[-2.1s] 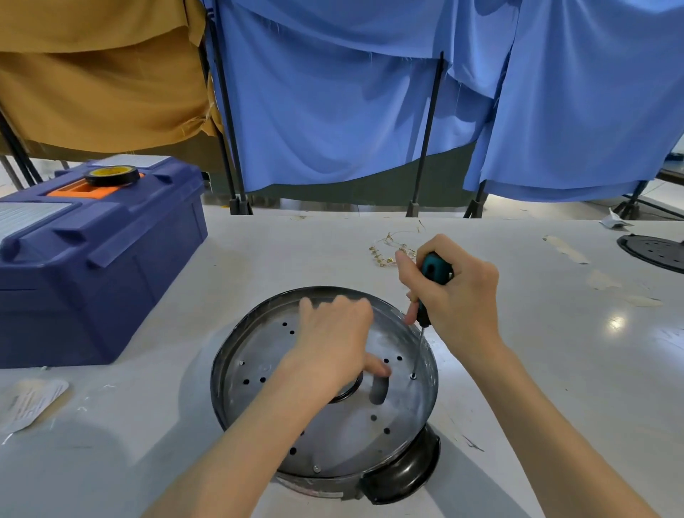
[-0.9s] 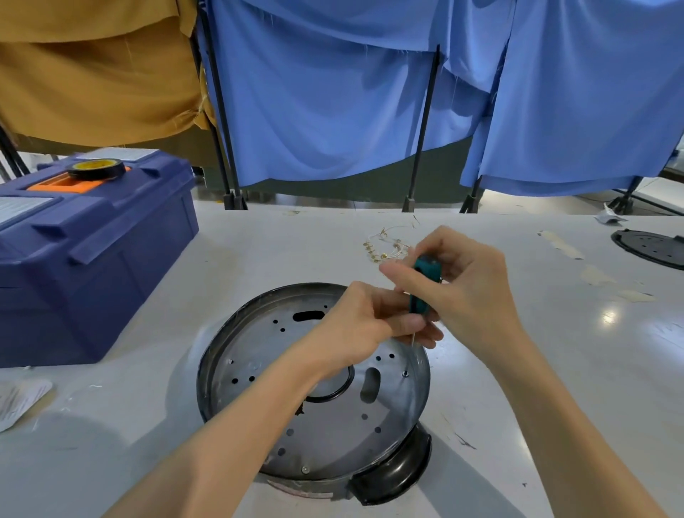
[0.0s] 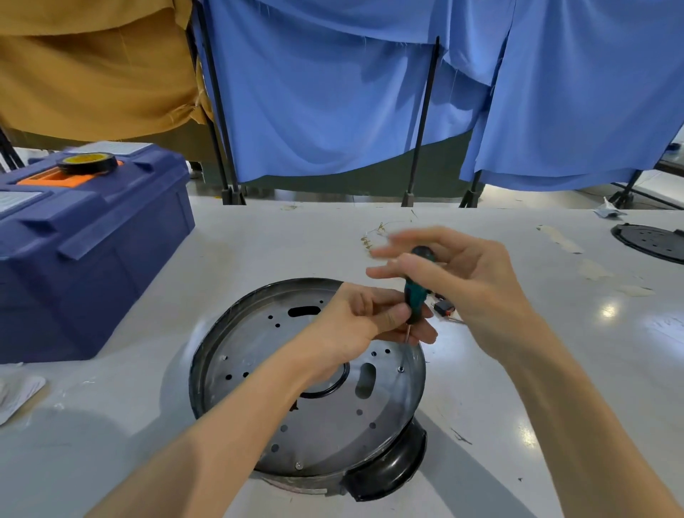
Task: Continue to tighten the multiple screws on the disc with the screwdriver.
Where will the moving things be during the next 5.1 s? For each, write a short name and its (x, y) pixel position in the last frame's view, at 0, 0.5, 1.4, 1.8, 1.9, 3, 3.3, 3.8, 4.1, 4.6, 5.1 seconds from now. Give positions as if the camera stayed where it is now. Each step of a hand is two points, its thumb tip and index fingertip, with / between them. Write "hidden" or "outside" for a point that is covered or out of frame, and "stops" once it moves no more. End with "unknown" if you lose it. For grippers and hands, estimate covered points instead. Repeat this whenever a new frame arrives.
left hand: (407, 308)/(426, 315) (413, 317)/(431, 315) (414, 312)/(422, 306) (416, 313)/(420, 299) (420, 316)/(420, 303) (408, 310)/(421, 301) (405, 309)/(421, 307) (402, 371)/(396, 368) (404, 372)/(401, 366) (430, 361)/(415, 342) (406, 307)/(426, 307)
right hand: (400, 260)/(389, 249) (409, 258)/(391, 250) (404, 266)/(404, 245) (401, 256)/(398, 237) (395, 257)/(406, 242) (402, 263)/(398, 248) (408, 257)/(392, 246) (405, 246)/(395, 262) (419, 246)/(411, 258) (419, 256)/(424, 252) (421, 265)/(408, 243)

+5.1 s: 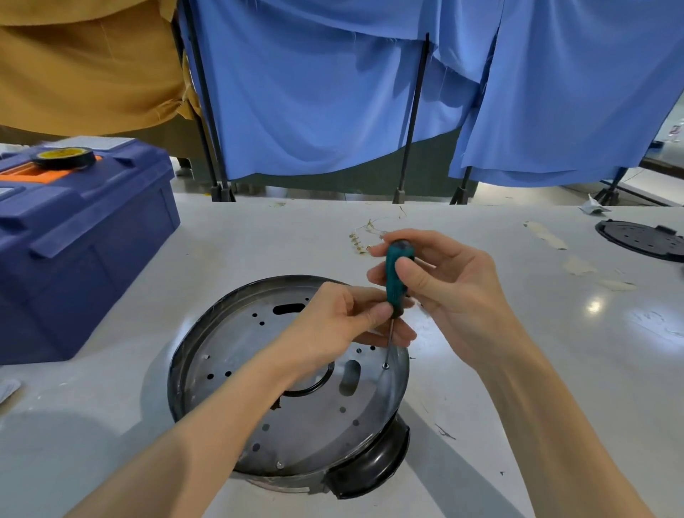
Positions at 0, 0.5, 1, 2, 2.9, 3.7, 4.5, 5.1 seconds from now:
left hand: (389, 304)/(409, 303) (403, 305)/(407, 304) (389, 298)/(407, 305) (403, 317)/(402, 271) (406, 321)/(404, 305) (400, 314)/(410, 307) (374, 296)/(395, 298) (391, 303)/(407, 305)
right hand: (402, 261)/(390, 239) (389, 258)/(389, 243) (377, 257)/(388, 236) (385, 258)/(377, 250) (380, 254)/(383, 252) (368, 256)/(398, 250) (392, 256)/(392, 248) (376, 258)/(408, 251)

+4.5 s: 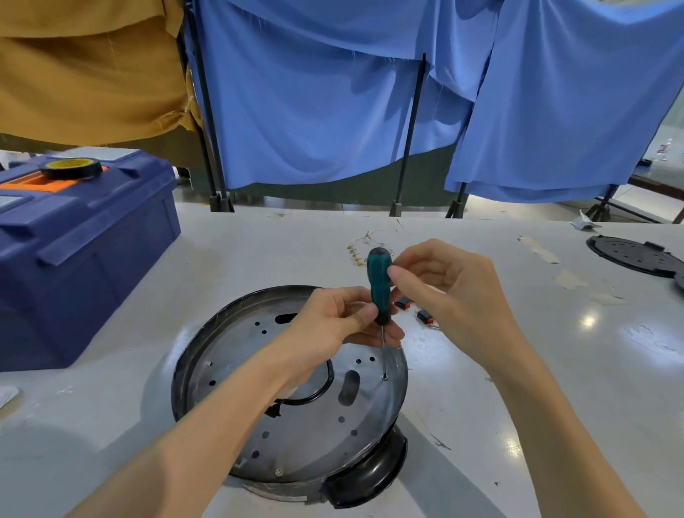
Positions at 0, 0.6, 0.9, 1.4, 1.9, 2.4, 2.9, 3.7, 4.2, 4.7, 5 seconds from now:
teal-handled screwdriver: (382, 307) (399, 310) (397, 309) (400, 312) (418, 294) (452, 340) (437, 373) (438, 374) (435, 381) (446, 395) (435, 407)
round perforated metal disc with black housing: (291, 385) (291, 385) (291, 385) (291, 385) (291, 385) (292, 384) (292, 384) (291, 381) (290, 366) (284, 354) (281, 345)
left hand: (372, 307)/(392, 309) (388, 314)/(403, 316) (399, 320)/(403, 318) (392, 317)/(410, 323) (373, 313)/(391, 315) (374, 380)/(369, 371) (379, 379)/(388, 369) (407, 400)/(379, 387) (386, 388)/(361, 396) (378, 379)/(360, 375) (370, 370)/(352, 364)
right hand: (389, 268)/(389, 261) (374, 271)/(405, 264) (371, 264)/(422, 273) (360, 283)/(400, 288) (399, 245)/(427, 269) (408, 312)/(416, 325) (394, 344)/(413, 350) (384, 333)/(406, 346) (391, 343)/(403, 352) (393, 341)/(403, 368) (385, 361)/(387, 378)

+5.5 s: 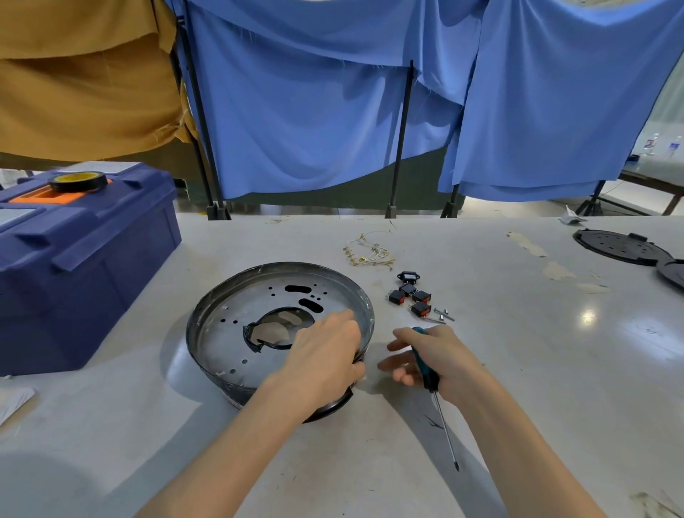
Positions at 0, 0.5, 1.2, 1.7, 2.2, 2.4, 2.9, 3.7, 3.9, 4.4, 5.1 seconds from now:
teal-handled screwdriver: (431, 381) (457, 292) (397, 289) (380, 290) (360, 288) (364, 288) (366, 288) (356, 285) (361, 285) (356, 285) (362, 284)
small silver screw: (379, 365) (379, 365) (379, 365) (365, 354) (350, 343) stops
left hand: (363, 353)/(345, 349) (384, 380)/(336, 365) (377, 371)/(339, 350) (373, 351)/(351, 342) (361, 304)/(368, 300) (368, 305)/(372, 291) (359, 311)/(373, 290) (358, 294)/(367, 281) (369, 294)/(373, 283) (362, 300)/(366, 282) (369, 301)/(367, 285)
right hand: (393, 334)/(393, 351) (476, 223)/(473, 249) (418, 226)/(403, 261) (395, 221)/(377, 260) (376, 238)/(346, 235) (360, 247)/(360, 241) (353, 244)/(338, 234) (347, 255)/(343, 241) (338, 252)/(349, 244) (343, 249)/(334, 234) (345, 247)/(357, 247)

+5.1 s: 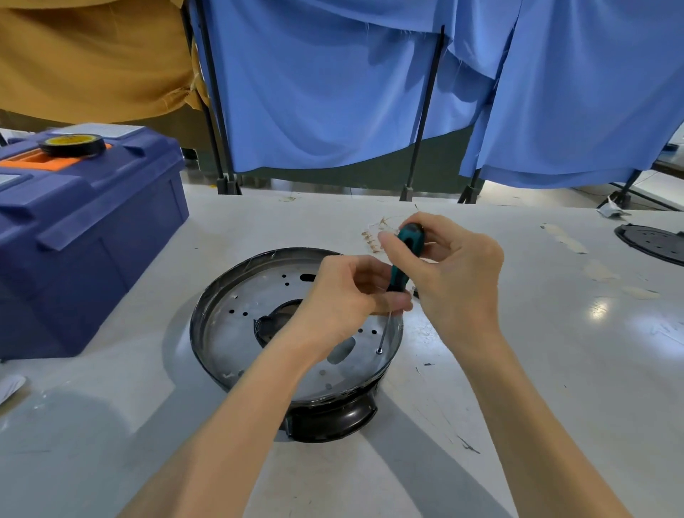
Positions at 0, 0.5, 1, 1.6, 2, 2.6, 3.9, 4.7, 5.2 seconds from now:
teal-handled screwdriver: (398, 281) (394, 284) (395, 288) (391, 280) (383, 280) (389, 282) (383, 281) (384, 280) (389, 281)
left hand: (403, 300)/(403, 282) (389, 298)/(401, 286) (397, 306)/(416, 297) (399, 295)/(399, 283) (398, 295)/(400, 279) (388, 293)/(405, 290) (385, 290)/(401, 280) (377, 293)/(394, 278) (387, 290)/(408, 287)
right hand: (381, 237)/(395, 237) (381, 239)/(381, 226) (370, 248)/(360, 225) (366, 239)/(379, 231) (356, 243)/(368, 234) (371, 243)/(363, 219) (379, 235)/(367, 221) (383, 238)/(379, 213) (384, 240)/(377, 220)

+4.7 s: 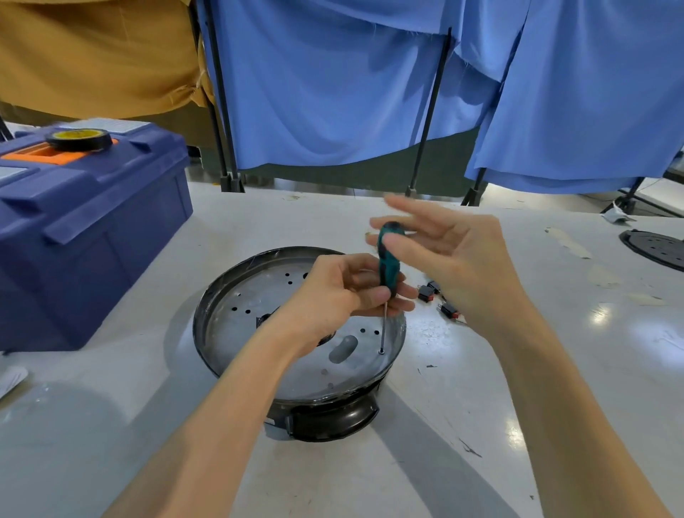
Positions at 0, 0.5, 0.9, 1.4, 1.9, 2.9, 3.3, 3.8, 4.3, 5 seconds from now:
teal-handled screwdriver: (389, 281) (394, 282) (410, 289) (388, 289) (397, 287) (399, 282) stops
left hand: (381, 294)/(399, 278) (391, 291)/(412, 288) (384, 351)/(405, 324) (394, 343)/(394, 337) (396, 333)/(398, 338) (397, 288)/(401, 289) (390, 283)/(410, 291) (403, 285)/(404, 291) (403, 282)/(407, 286) (401, 283)/(412, 289)
right hand: (388, 238)/(385, 214) (390, 240)/(383, 220) (399, 229)/(419, 244) (362, 238)/(389, 269) (371, 237)/(379, 251) (375, 233)/(395, 247) (376, 240)/(396, 249) (374, 225)/(400, 248) (366, 221)/(404, 247) (373, 225)/(400, 250)

